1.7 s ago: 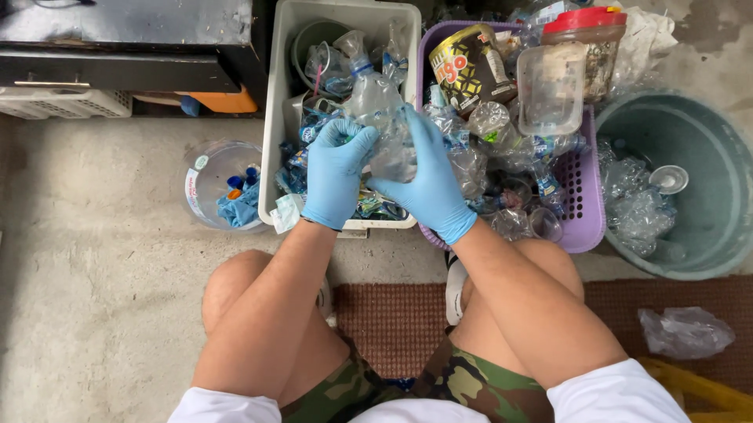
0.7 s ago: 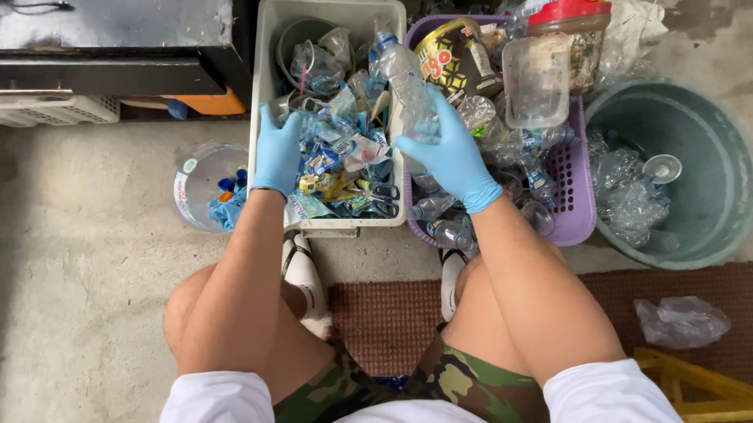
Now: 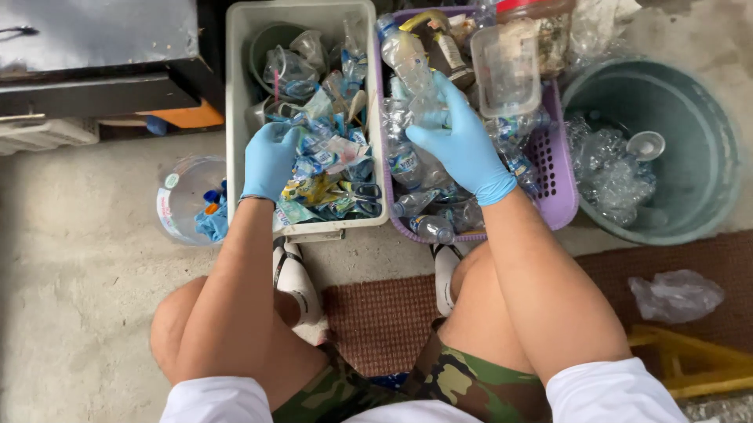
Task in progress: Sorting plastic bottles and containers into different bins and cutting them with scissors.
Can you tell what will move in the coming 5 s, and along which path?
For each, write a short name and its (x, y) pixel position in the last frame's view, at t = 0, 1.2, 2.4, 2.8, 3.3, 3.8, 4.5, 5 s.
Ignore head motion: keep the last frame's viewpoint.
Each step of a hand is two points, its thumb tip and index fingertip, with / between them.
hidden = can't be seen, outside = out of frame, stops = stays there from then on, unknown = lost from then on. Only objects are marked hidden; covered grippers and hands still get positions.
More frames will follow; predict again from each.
clear plastic bottle with blue neck ring: (412, 71) (659, 194) (629, 163) (629, 163) (629, 163) hidden hidden hidden
clear water bottle with blue label: (521, 172) (521, 172) (514, 154) (509, 154) (539, 146) (483, 157) (299, 154) (247, 122)
left hand: (296, 129)/(292, 128) (440, 194)/(445, 174) (414, 192)/(421, 175) (413, 190)/(420, 172) (420, 195)/(429, 185) (426, 202)/(428, 148) (317, 193)/(267, 134) (284, 156)/(213, 110)
right hand: (411, 129)/(435, 74) (689, 205)/(662, 215) (511, 181)/(531, 160) (499, 188)/(519, 173) (537, 161)/(561, 157) (505, 184)/(508, 123) (351, 174)/(339, 141) (360, 203)/(363, 209)

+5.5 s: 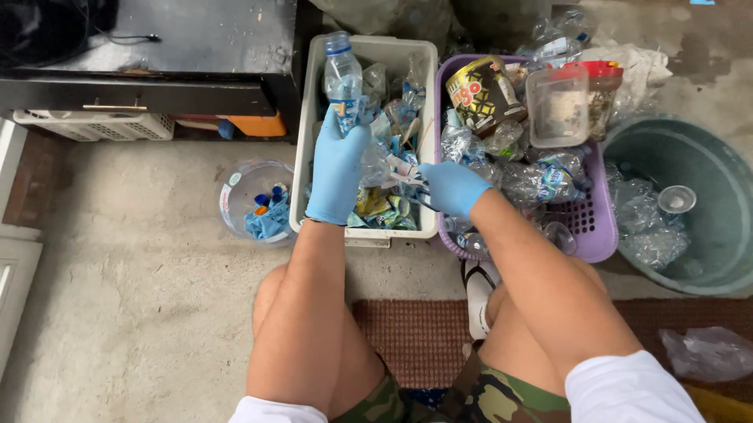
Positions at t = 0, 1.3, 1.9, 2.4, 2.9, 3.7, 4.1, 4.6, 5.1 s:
clear water bottle with blue label: (349, 106) (400, 112) (372, 110) (382, 110) (434, 136) (437, 142) (451, 151) (436, 139) (449, 138)
scissors with dark blue handles: (408, 188) (453, 172) (448, 170) hidden hidden hidden hidden hidden hidden
left hand: (364, 136)/(347, 93) (378, 108)/(386, 99) (365, 94)/(366, 92) (384, 104)/(376, 92) (424, 142)/(422, 123) (419, 147)/(414, 125) (434, 158)/(435, 141) (431, 140)/(429, 119) (412, 135)/(399, 138)
right hand: (437, 194)/(429, 181) (448, 194)/(445, 177) (447, 184)/(442, 169) (417, 211)/(417, 200) (434, 160)/(458, 119) (460, 145)/(458, 142) (453, 137)/(450, 132) (419, 170)/(422, 157) (433, 166)/(438, 152)

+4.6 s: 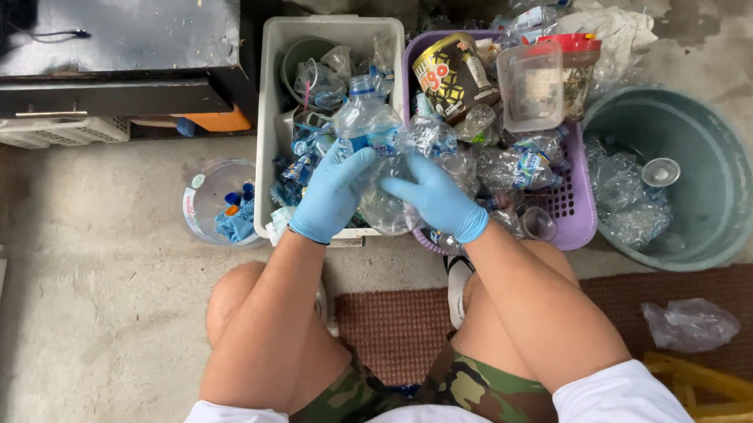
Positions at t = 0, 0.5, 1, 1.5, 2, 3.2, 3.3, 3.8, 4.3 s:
clear water bottle with blue label: (376, 153) (395, 146) (398, 141) (419, 116) (459, 103) (675, 230) (668, 227) (691, 213) (691, 213)
left hand: (380, 147)/(378, 122) (364, 138)/(351, 141) (372, 140)/(369, 132) (316, 131)/(323, 119) (302, 107)/(302, 100) (438, 107)/(445, 100) (439, 106)/(448, 101) (437, 104)/(441, 99) (422, 102)/(427, 102)
right hand: (372, 178)/(377, 161) (389, 170)/(394, 155) (392, 169)/(405, 122) (407, 151)/(417, 114) (440, 119)/(426, 111) (647, 225)/(643, 228) (640, 231)/(640, 236) (666, 190)/(667, 189) (546, 170)/(550, 163)

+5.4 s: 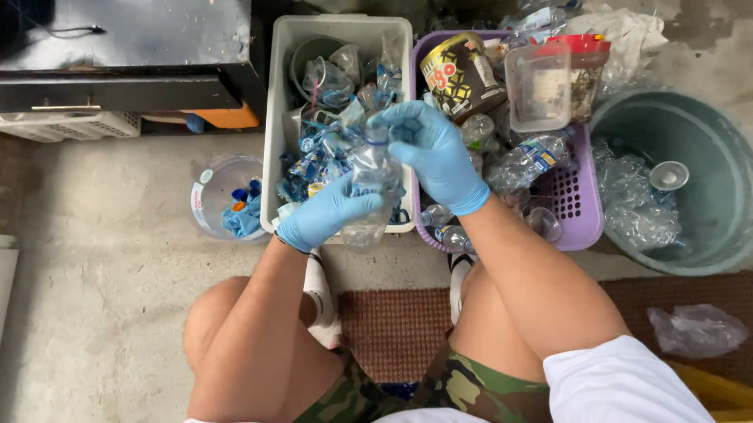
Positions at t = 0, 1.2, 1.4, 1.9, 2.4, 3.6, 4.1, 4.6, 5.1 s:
clear water bottle with Aqua label: (372, 182) (315, 133) (325, 123) (346, 112) (327, 106) (296, 105) (307, 110) (345, 116) (401, 128)
scissors with dark blue handles: hidden (402, 175) (421, 122) (458, 114) (411, 170) (400, 153) (392, 182) (385, 207) hidden
left hand: (395, 199)/(394, 169) (240, 121)/(338, 80) (255, 104)/(344, 71) (289, 91)/(370, 75) (274, 94)/(352, 77) (252, 93)/(294, 65) (269, 94)/(277, 71) (324, 95)/(339, 102) (397, 135)/(368, 105)
right hand: (379, 144)/(383, 112) (387, 150)/(402, 163) (428, 112)/(425, 133) (481, 139)/(463, 119) (426, 208)/(412, 158) (414, 165)/(402, 143) (398, 206)/(395, 209) (408, 150)/(400, 123) (413, 141)/(421, 105)

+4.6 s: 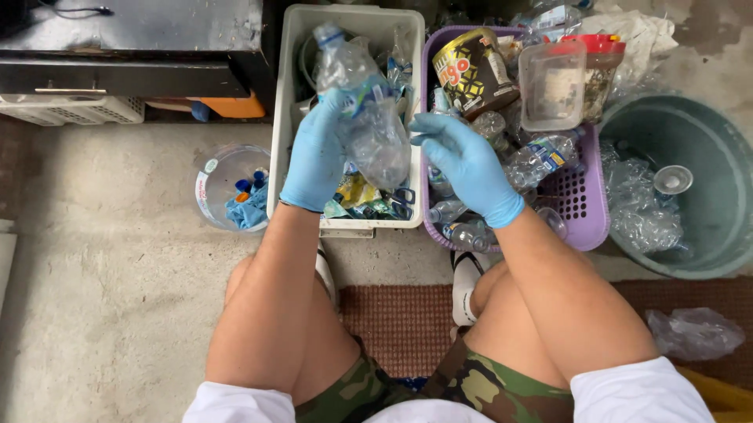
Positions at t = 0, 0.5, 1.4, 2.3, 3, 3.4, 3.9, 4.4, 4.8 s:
clear water bottle with Aqua label: (365, 108) (418, 122) (405, 140) (409, 136) (406, 121) (406, 120) (409, 122) (393, 114) (396, 115)
left hand: (345, 86)/(358, 95) (415, 129)/(388, 98) (386, 126)/(381, 129) (402, 137)/(375, 123) (374, 112)/(369, 119) (378, 117)/(369, 121) (389, 123)/(379, 129) (383, 125)/(374, 126) (381, 124)/(374, 119)
right hand: (424, 145)/(416, 118) (429, 136)/(439, 100) (412, 146)/(416, 116) (436, 125)/(432, 92) (404, 160)/(401, 124) (415, 142)/(440, 100) (393, 176)/(410, 118) (404, 157)/(408, 121) (400, 157)/(401, 126)

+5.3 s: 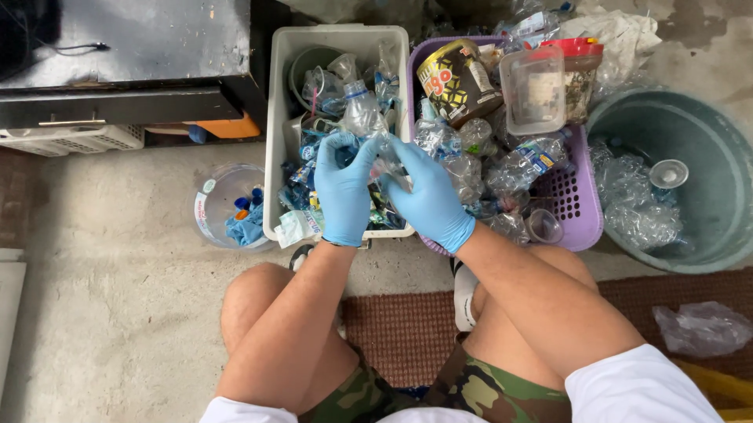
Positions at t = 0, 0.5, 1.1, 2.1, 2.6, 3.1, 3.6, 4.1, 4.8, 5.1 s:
clear water bottle with Aqua label: (369, 129) (363, 132) (408, 123) (383, 146) (371, 132) (558, 82) (665, 186) (657, 203) (647, 181) (647, 181)
left hand: (378, 133)/(356, 138) (353, 139)/(346, 150) (332, 148)/(324, 150) (343, 127)/(351, 118) (334, 113)/(324, 114) (424, 133)/(430, 123) (475, 157)/(479, 151) (512, 184)/(521, 174) (451, 165)/(456, 151) (418, 194)/(419, 176)
right hand: (380, 172)/(381, 135) (380, 175)/(375, 134) (422, 144)/(422, 110) (398, 149)/(398, 126) (390, 185)/(410, 106) (561, 134)/(586, 99) (683, 182)/(670, 193) (683, 211)/(667, 220) (562, 171)/(560, 163) (501, 161)/(513, 163)

